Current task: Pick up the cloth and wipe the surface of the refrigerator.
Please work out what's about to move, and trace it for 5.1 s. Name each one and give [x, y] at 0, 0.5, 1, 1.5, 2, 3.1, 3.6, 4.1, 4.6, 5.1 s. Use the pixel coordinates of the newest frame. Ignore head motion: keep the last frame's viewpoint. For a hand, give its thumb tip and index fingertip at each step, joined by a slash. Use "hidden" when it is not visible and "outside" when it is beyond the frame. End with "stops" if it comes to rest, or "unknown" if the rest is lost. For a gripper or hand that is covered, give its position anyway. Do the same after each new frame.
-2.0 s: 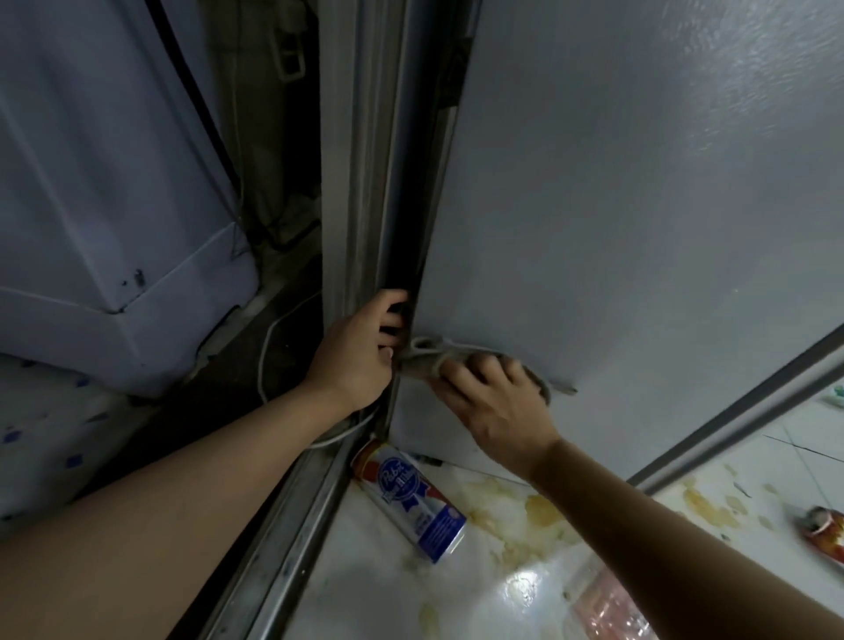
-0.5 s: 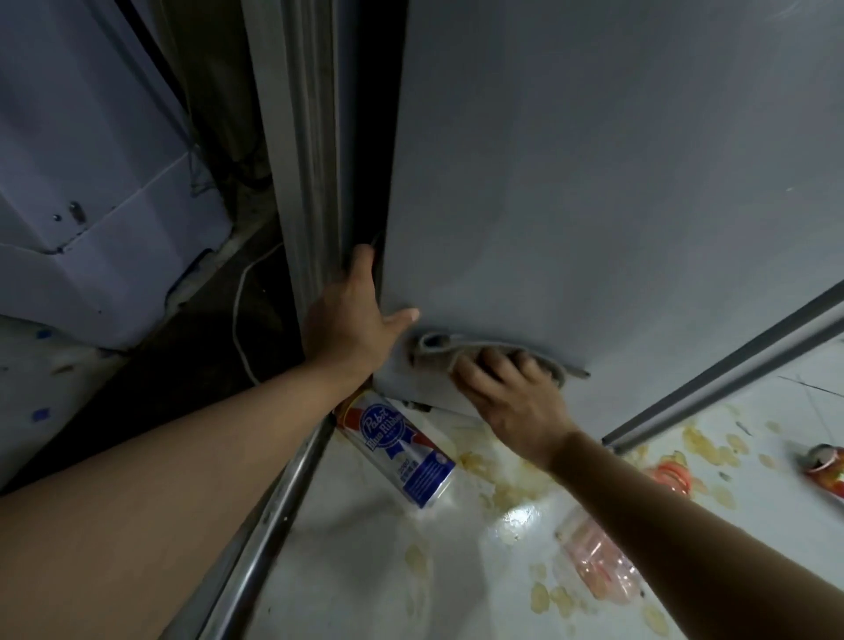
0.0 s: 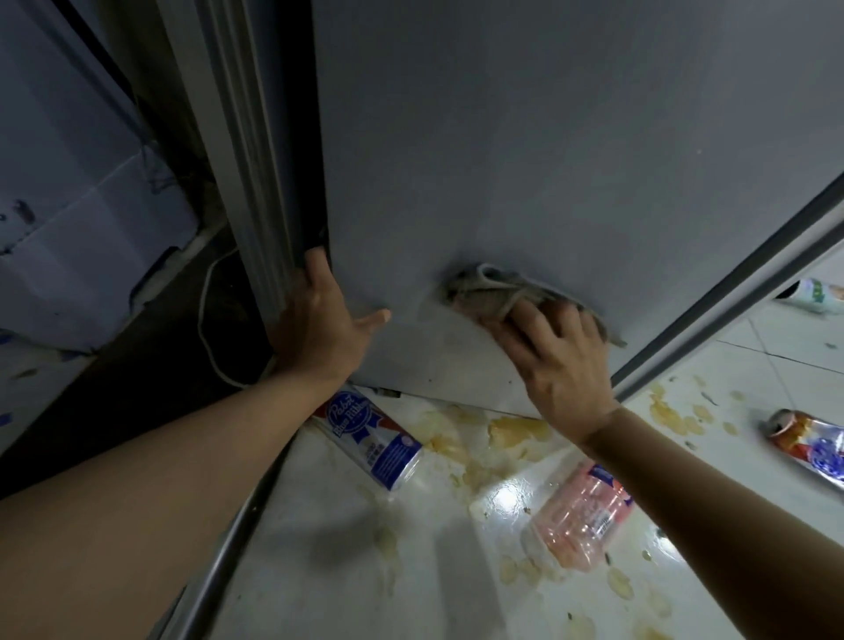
grey-brown cleaning cloth: [522, 300] [588, 306] [602, 369] [592, 380] [559, 410] [449, 396] [418, 382] [375, 373] [385, 379] [424, 389]
left hand: [394, 310]/[336, 257] [392, 306]/[331, 256] [386, 319]/[331, 272] [389, 324]/[331, 282] [386, 322]/[332, 283] [363, 327]/[331, 313] [327, 328]/[324, 319] [299, 335]/[308, 322] [312, 341]/[317, 312] [371, 333]/[337, 306]
right hand: [518, 325]/[491, 301] [581, 328]/[561, 311] [591, 385]/[573, 368] [600, 407]/[578, 379] [544, 434]/[537, 417] [460, 437]/[411, 405] [424, 429]/[376, 393] [351, 420]/[310, 383] [385, 424]/[332, 394] [427, 431]/[375, 397]

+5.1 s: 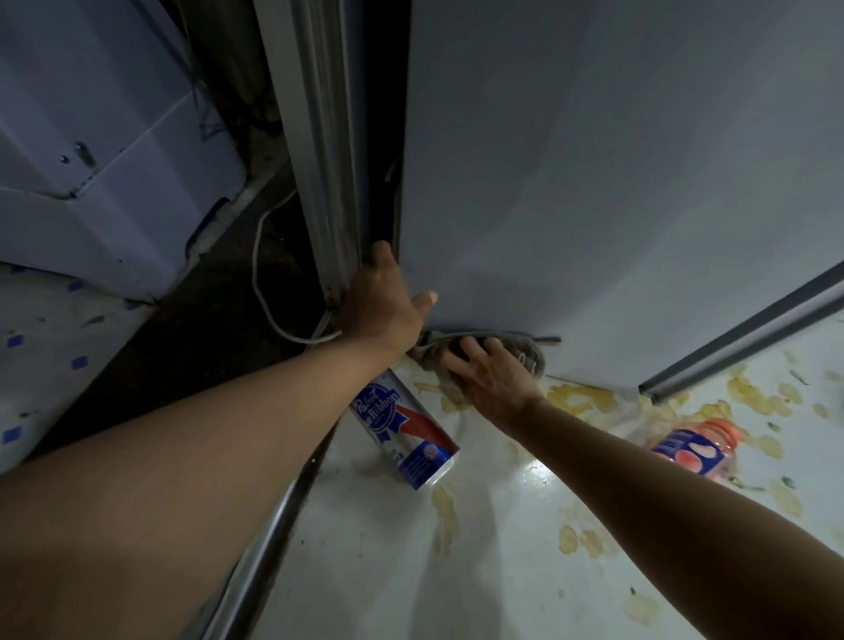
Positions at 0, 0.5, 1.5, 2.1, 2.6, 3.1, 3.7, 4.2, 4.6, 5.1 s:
grey-brown cleaning cloth: [483, 352] [573, 376] [720, 413] [711, 402] [652, 400] [688, 382] outside outside outside hidden
left hand: [435, 289]/[399, 260] [444, 280]/[394, 255] [445, 301]/[400, 273] [688, 355]/[713, 320] [725, 324]/[733, 318] [681, 322]/[737, 312] outside outside outside unknown
right hand: [484, 395]/[431, 358] [552, 411]/[522, 380] [669, 417]/[657, 390] [707, 413]/[735, 381] [639, 399]/[679, 386] [691, 374]/[721, 368] outside outside unknown

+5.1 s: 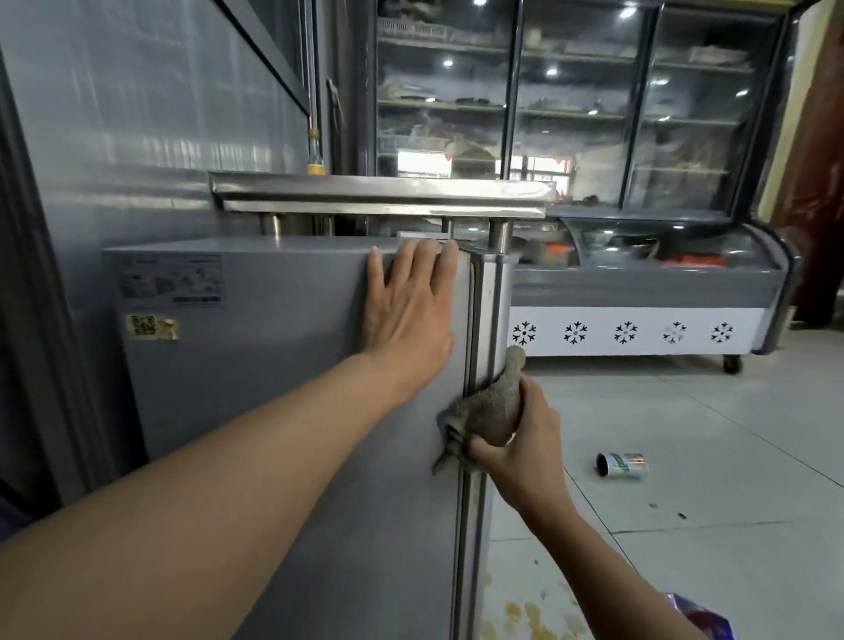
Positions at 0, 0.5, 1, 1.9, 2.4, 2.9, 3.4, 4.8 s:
grey-brown cleaning cloth: [484, 413] [483, 398] [493, 275] [549, 273] [824, 75] outside [741, 107] [520, 191]
left hand: [452, 327]/[453, 234] [436, 326]/[450, 249] [446, 326]/[452, 251] [473, 258]/[461, 238] [559, 91]/[527, 106] [671, 24]/[601, 51] [605, 135]/[553, 146] [599, 218]/[536, 190]
right hand: [472, 438]/[501, 380] [478, 399]/[500, 386] [490, 265]/[512, 240] [551, 258]/[537, 252] outside/[756, 80] outside [747, 102]/[699, 109] [542, 202]/[504, 184]

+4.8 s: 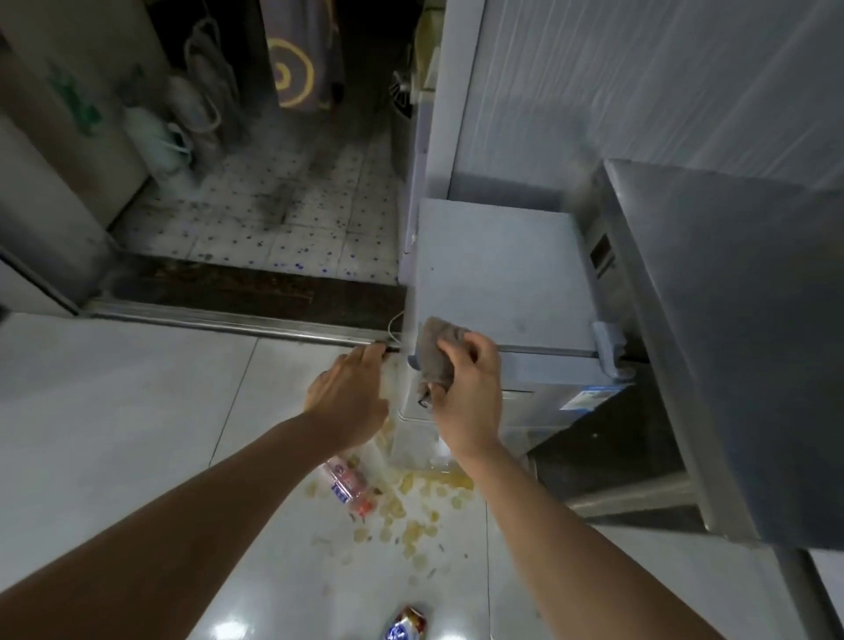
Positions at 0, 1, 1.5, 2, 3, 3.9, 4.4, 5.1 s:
grey-brown cleaning cloth: [439, 352] [469, 365] [582, 373] [609, 380] [535, 420] [514, 390] [502, 392] [418, 384]
left hand: [386, 398]/[383, 340] [431, 393]/[434, 367] [442, 378]/[426, 362] [454, 387]/[460, 360] [459, 387]/[469, 361] [433, 382]/[434, 355] [406, 379]/[426, 355] [370, 395]/[368, 373]
right hand: [434, 373]/[441, 338] [477, 380]/[473, 359] [598, 388]/[595, 371] [610, 383]/[645, 367] [515, 429]/[530, 411] [495, 388]/[519, 380] [478, 392]/[504, 381] [405, 401]/[393, 387]

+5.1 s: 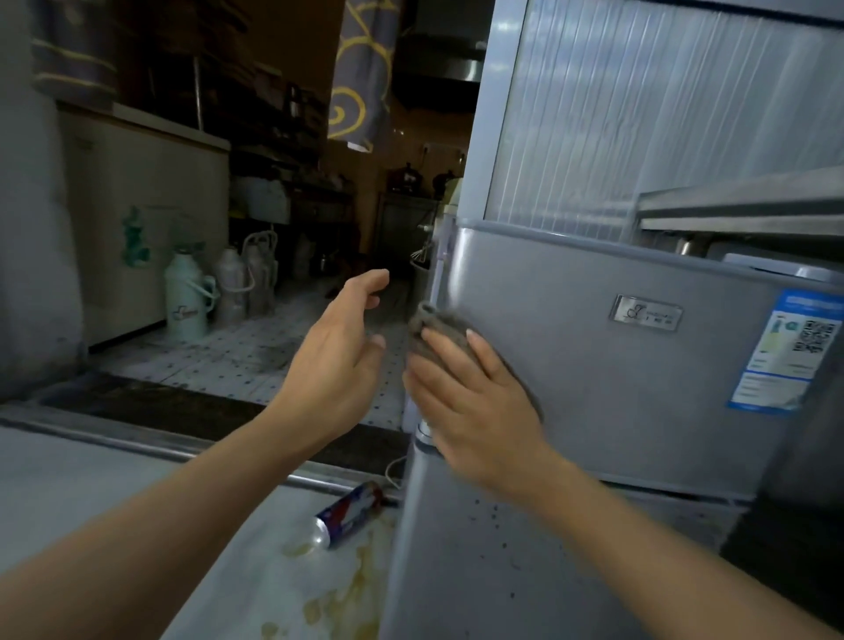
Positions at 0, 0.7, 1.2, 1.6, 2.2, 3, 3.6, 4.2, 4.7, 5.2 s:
grey-brown cleaning cloth: [462, 359] [519, 397] [609, 302] [660, 318] [582, 398] [729, 510] [663, 502] [694, 508] [510, 466] [448, 445]
left hand: [381, 330]/[387, 263] [461, 352]/[447, 304] [475, 367]/[439, 323] [478, 370]/[441, 326] [460, 400]/[438, 381] [456, 420]/[432, 407] [455, 420]/[432, 412] [453, 420]/[427, 414] [412, 430]/[431, 421] [375, 424]/[401, 420]
right hand: [436, 402]/[417, 366] [527, 441]/[505, 382] [580, 345]/[601, 277] [618, 345]/[655, 294] [534, 426]/[572, 371] [697, 509]/[771, 499] [637, 503]/[670, 492] [678, 516]/[700, 507] [499, 504]/[505, 463] [441, 471]/[432, 439]

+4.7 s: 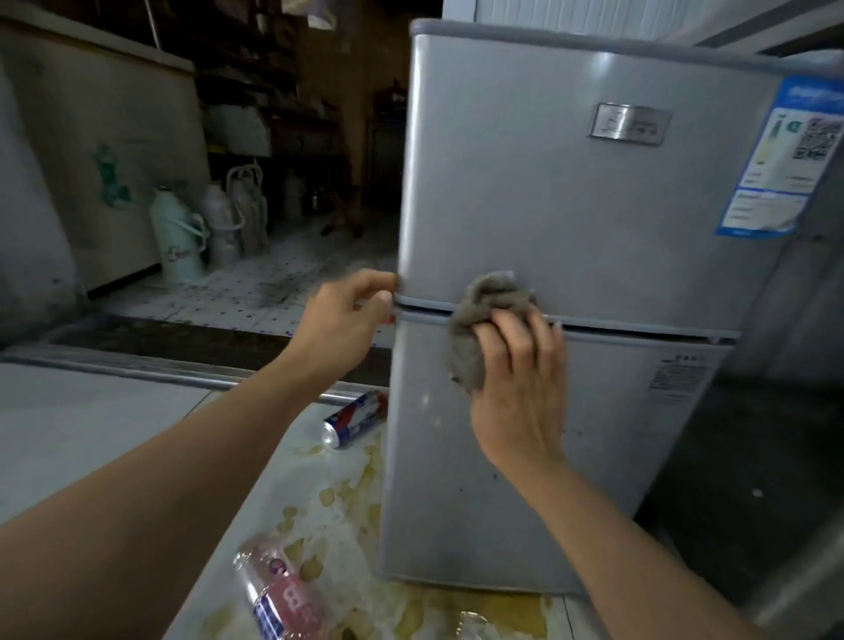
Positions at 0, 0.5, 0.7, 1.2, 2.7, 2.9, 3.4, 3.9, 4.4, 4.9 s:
grey-brown cleaning cloth: [491, 323] [425, 305] [408, 310] [414, 389] [579, 437] [627, 406] [678, 395] [682, 412] [659, 431] [575, 458]
left hand: [387, 291]/[407, 282] [349, 290]/[377, 287] [339, 305]/[366, 303] [354, 346]/[372, 341] [430, 369]/[393, 362] [431, 369]/[394, 358] [437, 387]/[390, 372] [437, 391]/[389, 376] [426, 424]/[389, 395] [423, 432]/[389, 416]
right hand: [481, 363]/[484, 318] [421, 332]/[409, 298] [383, 337]/[379, 322] [439, 403]/[401, 380] [579, 468]/[578, 447] [619, 440]/[630, 408] [642, 421]/[680, 397] [662, 424]/[716, 398] [613, 442]/[684, 424] [537, 480]/[562, 446]

